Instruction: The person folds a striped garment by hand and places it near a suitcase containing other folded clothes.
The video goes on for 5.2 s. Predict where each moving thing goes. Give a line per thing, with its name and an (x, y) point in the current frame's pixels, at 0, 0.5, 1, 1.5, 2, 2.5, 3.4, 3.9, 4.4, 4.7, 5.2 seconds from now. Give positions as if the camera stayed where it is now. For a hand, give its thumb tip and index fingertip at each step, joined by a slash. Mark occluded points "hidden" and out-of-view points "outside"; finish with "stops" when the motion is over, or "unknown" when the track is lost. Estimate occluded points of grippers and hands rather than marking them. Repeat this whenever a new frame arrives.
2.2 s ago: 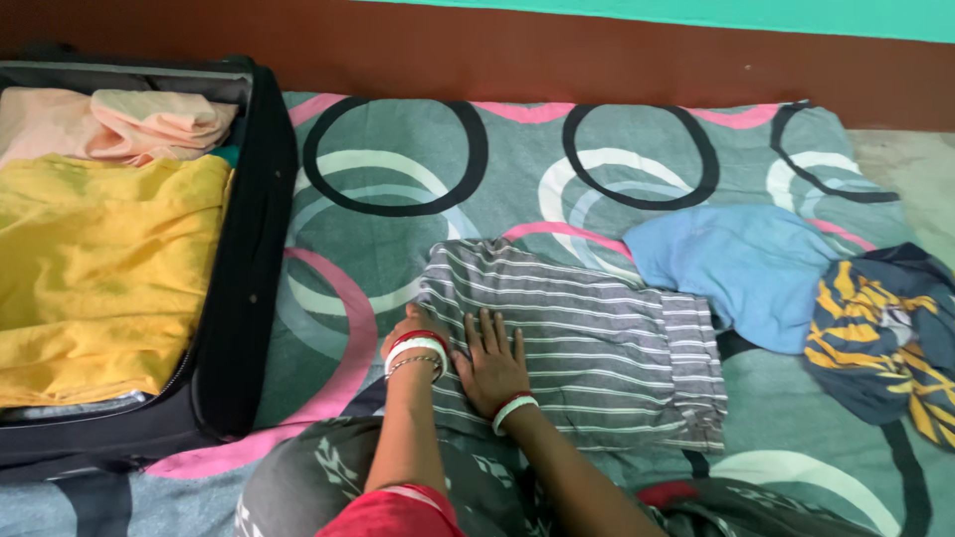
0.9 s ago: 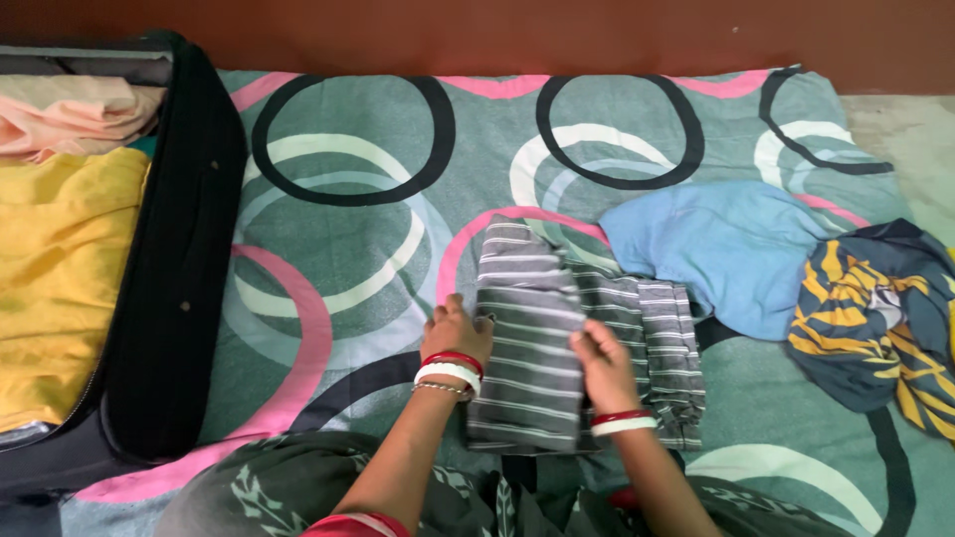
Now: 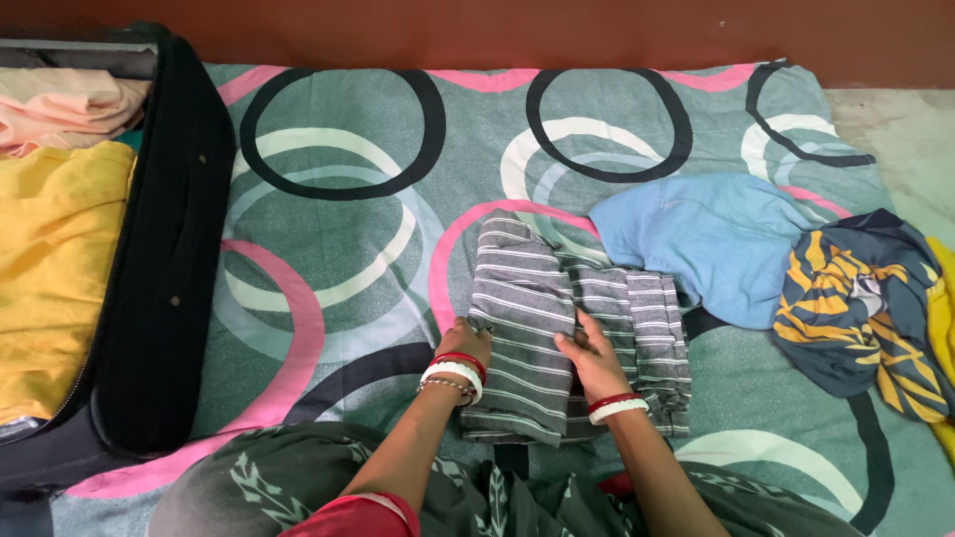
gray and white striped garment: (567, 337) (534, 333) (562, 329) (575, 333) (574, 335) (568, 330) (573, 340) (575, 332) (572, 336) (576, 336) (571, 347)
left hand: (486, 330)/(463, 328) (466, 306)/(422, 292) (519, 309)/(474, 261) (554, 390)/(541, 326) (553, 390)/(542, 328) (555, 389)/(541, 329) (562, 391)/(544, 330) (558, 386)/(540, 329) (555, 389)/(542, 327) (517, 333)/(493, 296) (517, 326)/(486, 313)
right hand: (558, 335)/(564, 308) (537, 339)/(542, 310) (627, 336)/(635, 310) (656, 344)/(659, 316) (648, 358)/(662, 321) (571, 315)/(591, 281) (571, 272)/(590, 250) (520, 267)/(529, 241) (593, 328)/(604, 283) (631, 335)/(666, 329) (624, 323)/(629, 333)

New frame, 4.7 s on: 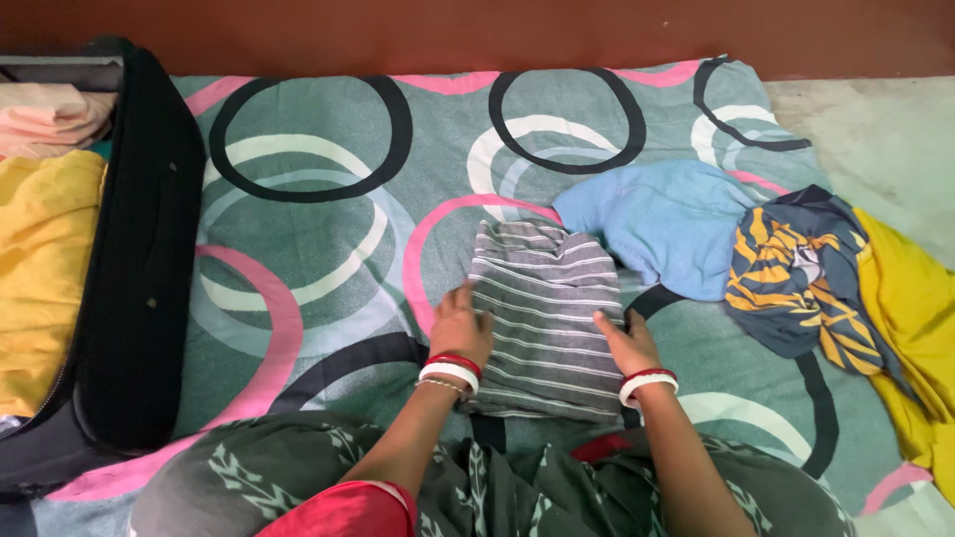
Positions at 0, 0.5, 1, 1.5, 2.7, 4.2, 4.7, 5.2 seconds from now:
gray and white striped garment: (546, 319) (542, 330) (546, 315) (497, 321) (488, 339) (481, 336) (487, 331) (490, 318)
left hand: (489, 319)/(465, 285) (490, 313)/(460, 304) (493, 294)/(485, 278) (415, 323)/(440, 311) (451, 325)/(395, 299) (526, 375)/(488, 312) (530, 383)/(487, 314) (445, 353)/(402, 321)
right hand: (597, 315)/(631, 308) (588, 302)/(596, 313) (607, 299)/(598, 291) (585, 346)/(571, 326) (558, 302)/(566, 294) (516, 311)/(523, 273) (515, 311)/(524, 272) (515, 358)/(517, 316)

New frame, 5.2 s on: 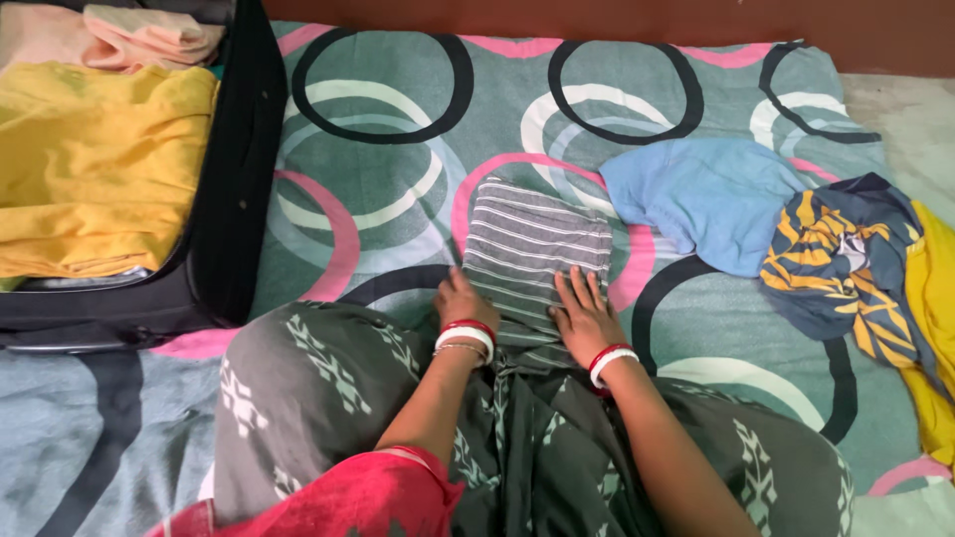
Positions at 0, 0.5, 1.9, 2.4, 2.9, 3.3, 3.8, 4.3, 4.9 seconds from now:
gray and white striped garment: (534, 276) (533, 270) (534, 277) (522, 311) (530, 314) (608, 153) (543, 266) (526, 289) (537, 278)
left hand: (491, 302)/(456, 270) (478, 287)/(465, 304) (491, 270)/(479, 261) (476, 276)/(448, 265) (485, 289)/(453, 294) (520, 209)/(513, 168) (497, 287)/(483, 251) (479, 274)/(442, 273) (515, 260)/(495, 219)
right hand: (553, 313)/(560, 277) (516, 378)/(526, 294) (597, 327)/(586, 260) (583, 300)/(598, 300) (586, 293)/(580, 287) (666, 208)/(670, 175) (597, 327)/(598, 271) (581, 284)/(575, 289) (580, 275)/(626, 231)

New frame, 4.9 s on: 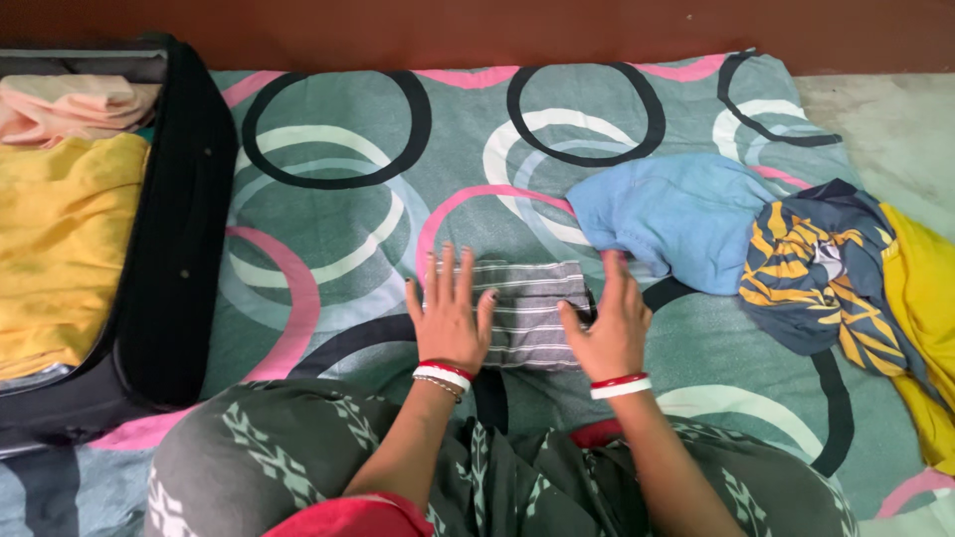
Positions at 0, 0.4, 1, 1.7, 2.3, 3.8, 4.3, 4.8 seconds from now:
gray and white striped garment: (515, 315) (504, 320) (500, 327) (546, 348) (540, 342) (559, 334) (522, 293) (521, 294)
left hand: (490, 296)/(464, 254) (507, 317)/(487, 280) (505, 322)/(485, 283) (498, 334)/(457, 313) (493, 330)/(455, 301) (514, 340)/(527, 305) (463, 336)/(484, 301) (501, 302)/(478, 261)
right hand: (562, 308)/(608, 256) (544, 308)/(551, 275) (546, 312)/(561, 277) (592, 324)/(599, 308) (540, 308)/(554, 284) (579, 357)/(577, 262) (542, 357)/(544, 321) (551, 300)/(556, 293)

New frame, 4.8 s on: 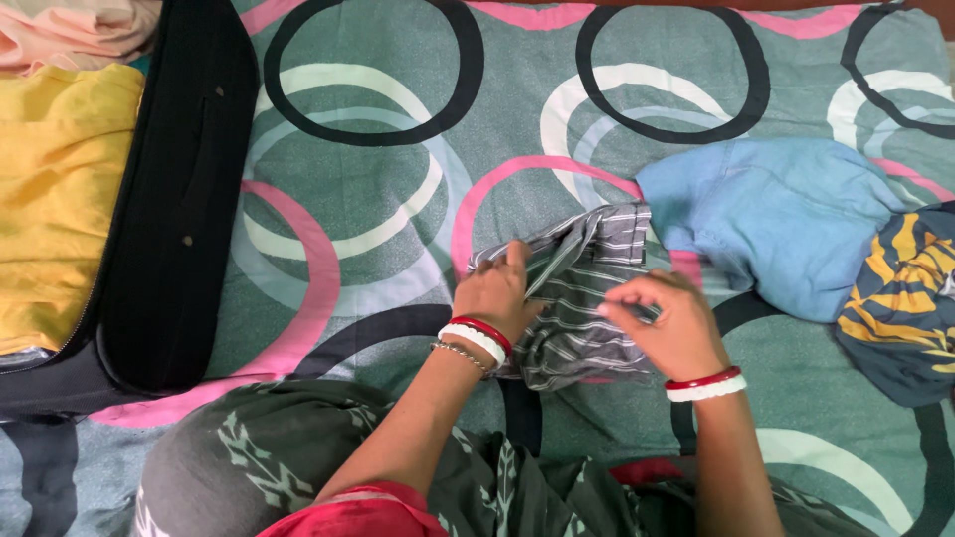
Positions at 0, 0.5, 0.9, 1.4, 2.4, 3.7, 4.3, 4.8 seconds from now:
gray and white striped garment: (567, 298) (568, 303) (561, 307) (566, 327) (556, 333) (604, 292) (562, 331) (559, 327)
left hand: (542, 305)/(520, 253) (507, 298)/(523, 290) (506, 305)/(510, 316) (494, 340)/(488, 251) (503, 286)/(463, 296) (516, 283)/(502, 232) (484, 278)/(484, 254) (568, 331)/(559, 278)
right hand: (604, 314)/(612, 306) (606, 297)/(621, 282) (617, 276)/(655, 199) (628, 314)/(634, 289) (623, 305)/(625, 306) (645, 337)/(666, 284) (672, 397)/(613, 353) (611, 341)/(615, 332)

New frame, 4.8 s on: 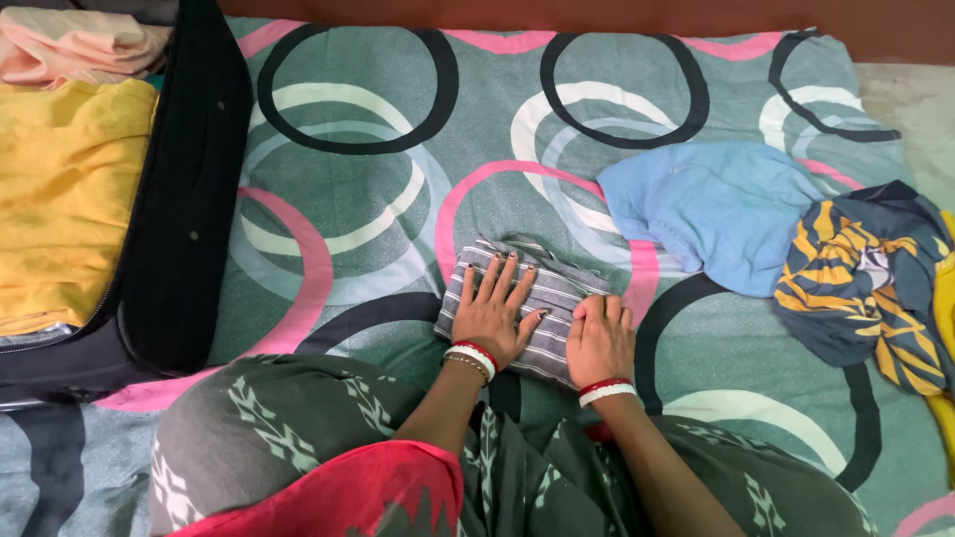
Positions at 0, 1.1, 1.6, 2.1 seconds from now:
left hand: (539, 313)/(530, 267) (510, 339)/(501, 290) (497, 350)/(483, 300) (530, 350)/(518, 334)
right hand: (577, 320)/(580, 312) (560, 328)/(572, 292) (582, 323)/(619, 302) (569, 363)/(563, 355)

